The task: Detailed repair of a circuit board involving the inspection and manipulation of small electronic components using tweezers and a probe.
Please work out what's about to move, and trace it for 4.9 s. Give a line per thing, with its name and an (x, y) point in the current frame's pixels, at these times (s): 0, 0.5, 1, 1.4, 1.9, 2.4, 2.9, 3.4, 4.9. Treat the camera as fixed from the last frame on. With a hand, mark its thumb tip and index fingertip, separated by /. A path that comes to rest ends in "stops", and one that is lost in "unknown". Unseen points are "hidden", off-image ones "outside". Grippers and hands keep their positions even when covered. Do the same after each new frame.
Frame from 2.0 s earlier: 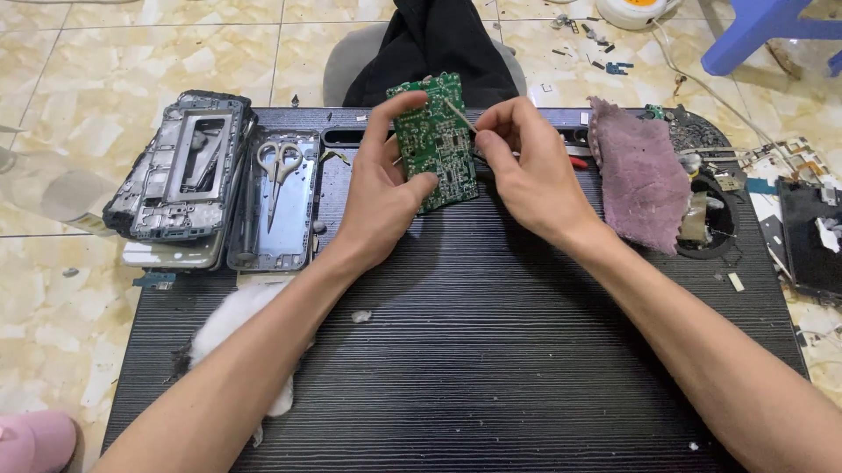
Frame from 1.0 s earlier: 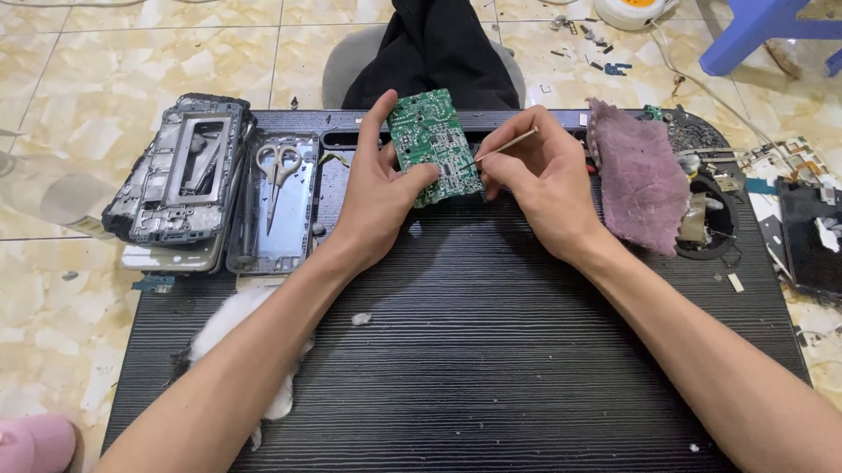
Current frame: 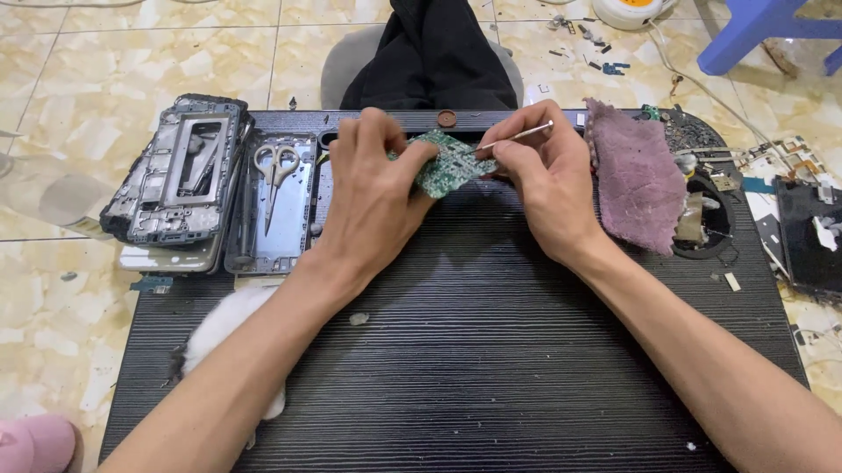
green circuit board: (447, 163) (452, 186) (459, 174) (462, 164) (461, 164) (461, 162) (462, 166) (454, 171) (438, 174)
thin metal nail probe: (514, 137) (504, 141) (496, 147) (497, 143) (496, 144) (498, 144) (493, 145) (508, 136) (489, 125)
left hand: (434, 177)/(434, 153) (459, 206)/(441, 155) (492, 208)/(453, 144) (510, 197)/(455, 124) (511, 194)/(450, 131) (512, 192)/(449, 129) (508, 195)/(458, 127) (478, 155)/(483, 149) (461, 148)/(467, 147)
right hand: (498, 142)/(505, 135) (487, 150)/(494, 141) (494, 151)/(495, 144) (497, 147)/(499, 140) (494, 149)/(494, 140) (497, 149)/(494, 141) (495, 149)/(491, 142) (492, 149)/(490, 141) (475, 134)/(471, 131)

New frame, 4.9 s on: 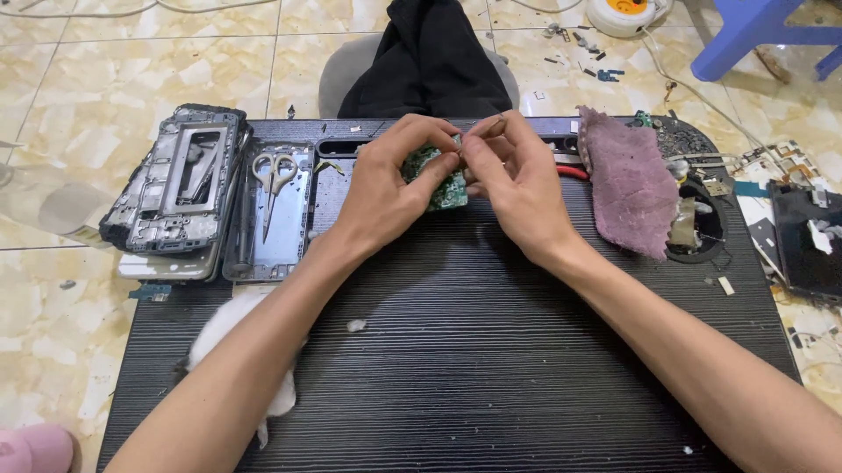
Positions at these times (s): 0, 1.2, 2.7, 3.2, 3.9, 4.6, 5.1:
green circuit board: (434, 179) (538, 207) (542, 184) (538, 186) (539, 189) (483, 173) (479, 165)
thin metal nail probe: (484, 130) (606, 162) (605, 162) (602, 159) (610, 166) (531, 140) (535, 134)
left hand: (457, 153)/(463, 152) (564, 185)/(572, 186) (561, 188)/(571, 157) (544, 221)/(571, 131) (554, 226)/(570, 145) (525, 207)/(497, 118) (528, 188)/(505, 125)
right hand: (471, 139)/(467, 136) (583, 164)/(578, 172) (576, 157)/(578, 162) (587, 148)/(577, 157) (581, 160)/(572, 165) (517, 133)/(511, 143) (514, 130)/(505, 134)

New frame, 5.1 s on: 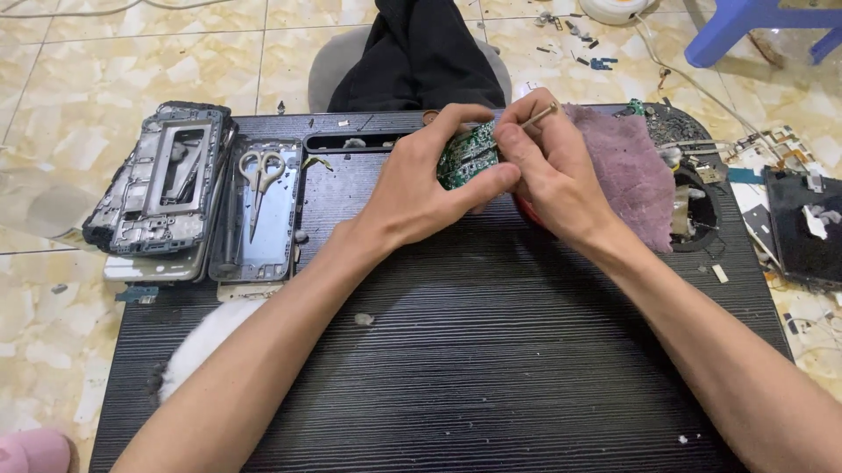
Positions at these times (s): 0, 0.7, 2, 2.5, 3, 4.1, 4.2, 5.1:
green circuit board: (467, 159) (470, 157) (468, 162) (466, 168) (460, 171) (453, 171) (453, 172) (464, 164)
thin metal nail probe: (524, 126) (521, 124) (520, 116) (515, 110) (495, 94) (482, 92) (484, 91) (507, 115)
red-handled pliers: (526, 210) (526, 210) (526, 210) (526, 210) (526, 210) (509, 174) (510, 174) (566, 117)
left hand: (517, 181)/(494, 118) (515, 175)/(498, 99) (504, 139)/(505, 108) (500, 133)/(507, 115) (483, 115)/(492, 104) (472, 110)/(479, 97) (474, 116)/(480, 107) (489, 131)/(490, 121)
right hand: (503, 122)/(494, 126) (499, 119)/(490, 125) (489, 130)/(467, 109) (479, 141)/(457, 153) (524, 165)/(528, 133) (507, 182)/(518, 172) (509, 181)/(520, 170) (546, 133)/(542, 131)

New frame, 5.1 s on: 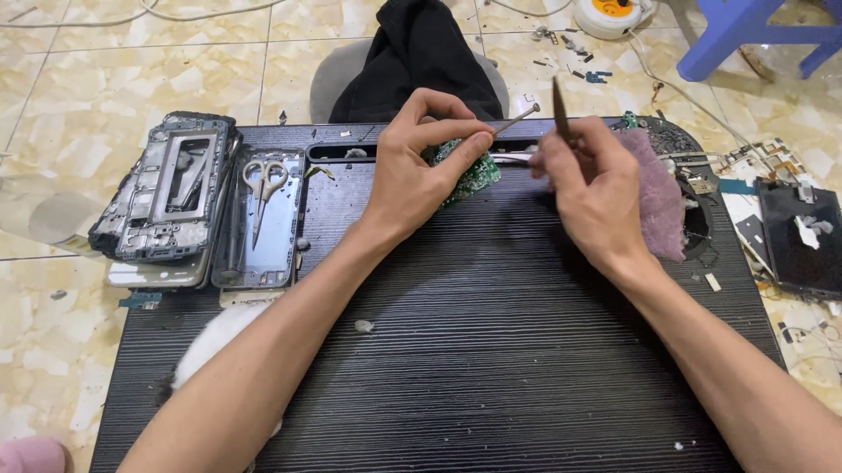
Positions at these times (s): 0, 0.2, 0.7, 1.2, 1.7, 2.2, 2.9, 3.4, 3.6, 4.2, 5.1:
thin metal nail probe: (508, 125) (507, 122) (498, 121) (498, 121) (497, 123) (497, 118) (499, 132) (491, 138) (490, 147) (488, 146) (498, 141)
red-handled pliers: (566, 129) (572, 116) (601, 89) (574, 100) (549, 111) (554, 95) (557, 92) (564, 101) (563, 105) (558, 110) (552, 111)
left hand: (490, 140)/(491, 130) (488, 137)/(494, 129) (479, 135)/(490, 125) (476, 135)/(486, 125) (475, 135)/(486, 125) (473, 134)/(484, 124) (478, 140)/(485, 132) (516, 198)/(485, 117) (510, 192)/(476, 119) (518, 185)/(476, 127) (493, 153)/(487, 150)
right hand: (546, 143)/(541, 141) (557, 128)/(546, 136) (563, 116)/(540, 126) (550, 127)/(528, 150) (571, 106)/(537, 125) (556, 93)/(526, 123) (534, 101)/(526, 115) (516, 118)/(524, 112) (518, 122)/(528, 115) (507, 117)/(520, 121) (506, 127)/(515, 125)

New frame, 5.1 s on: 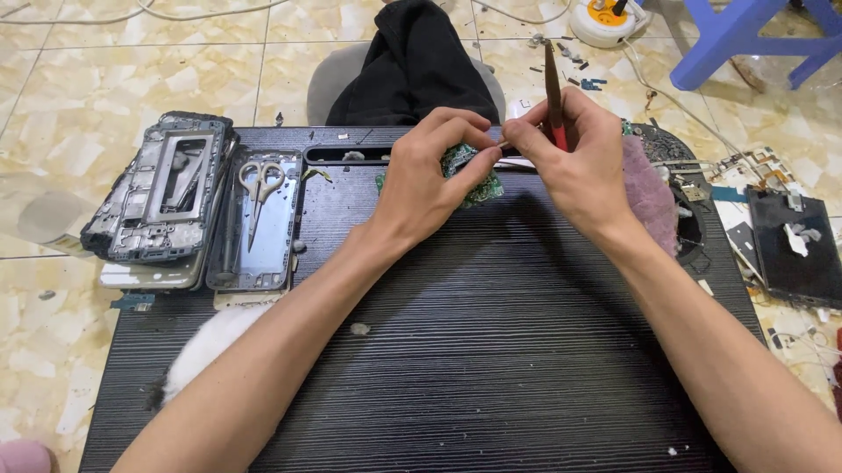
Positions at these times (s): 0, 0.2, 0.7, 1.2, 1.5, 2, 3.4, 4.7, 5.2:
thin metal nail probe: (500, 142) (501, 143) (500, 124) (498, 126) (498, 124) (500, 128) (497, 131) stops
red-handled pliers: (555, 113) (550, 111) (549, 105) (538, 113) (582, 82) (530, 98) (525, 105) (524, 103) (550, 97)
left hand: (495, 154)/(489, 151) (493, 145)/(489, 148) (483, 138)/(481, 141) (478, 141)/(477, 145) (476, 147)/(469, 150) (474, 147)/(468, 149) (472, 139)/(474, 142) (479, 140)/(488, 143) (475, 146)/(471, 150)
right hand: (508, 128)/(517, 126) (507, 118)/(521, 125) (534, 117)/(535, 111) (564, 104)/(536, 123) (573, 89)/(543, 114) (568, 96)/(540, 115) (576, 107)/(542, 135) (559, 112)/(535, 128) (559, 107)/(535, 137)

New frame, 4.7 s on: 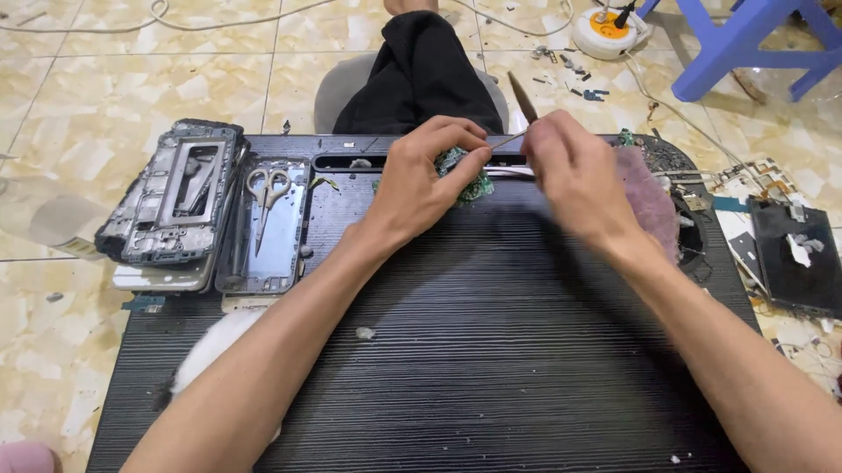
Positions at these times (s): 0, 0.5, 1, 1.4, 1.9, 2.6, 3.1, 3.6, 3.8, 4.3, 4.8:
thin metal nail probe: (504, 142) (500, 141) (500, 133) (499, 138) (500, 138) (501, 138) (498, 142) (496, 147) (496, 150) (504, 164) (519, 165)
red-handled pliers: (529, 110) (554, 104) (645, 72) (638, 79) (522, 121) (610, 90) (567, 101) (595, 94) (582, 90) (541, 147) (531, 197)
left hand: (485, 147)/(494, 149) (481, 153)/(477, 156) (481, 150)/(480, 156) (479, 143)/(484, 150) (471, 149)/(475, 154) (479, 145)/(485, 150) (473, 142)/(480, 146) (473, 148)/(475, 153) (476, 151)/(478, 156) (482, 164)/(485, 162) (485, 168)/(474, 126)
right hand: (564, 119)/(540, 134) (564, 115)/(540, 143) (625, 90)/(590, 107) (606, 101)/(573, 119) (543, 135)/(527, 162) (590, 109)/(559, 138) (563, 116)/(540, 151) (593, 105)/(564, 133) (584, 102)/(551, 129) (544, 152)/(542, 156) (528, 167)/(519, 148)

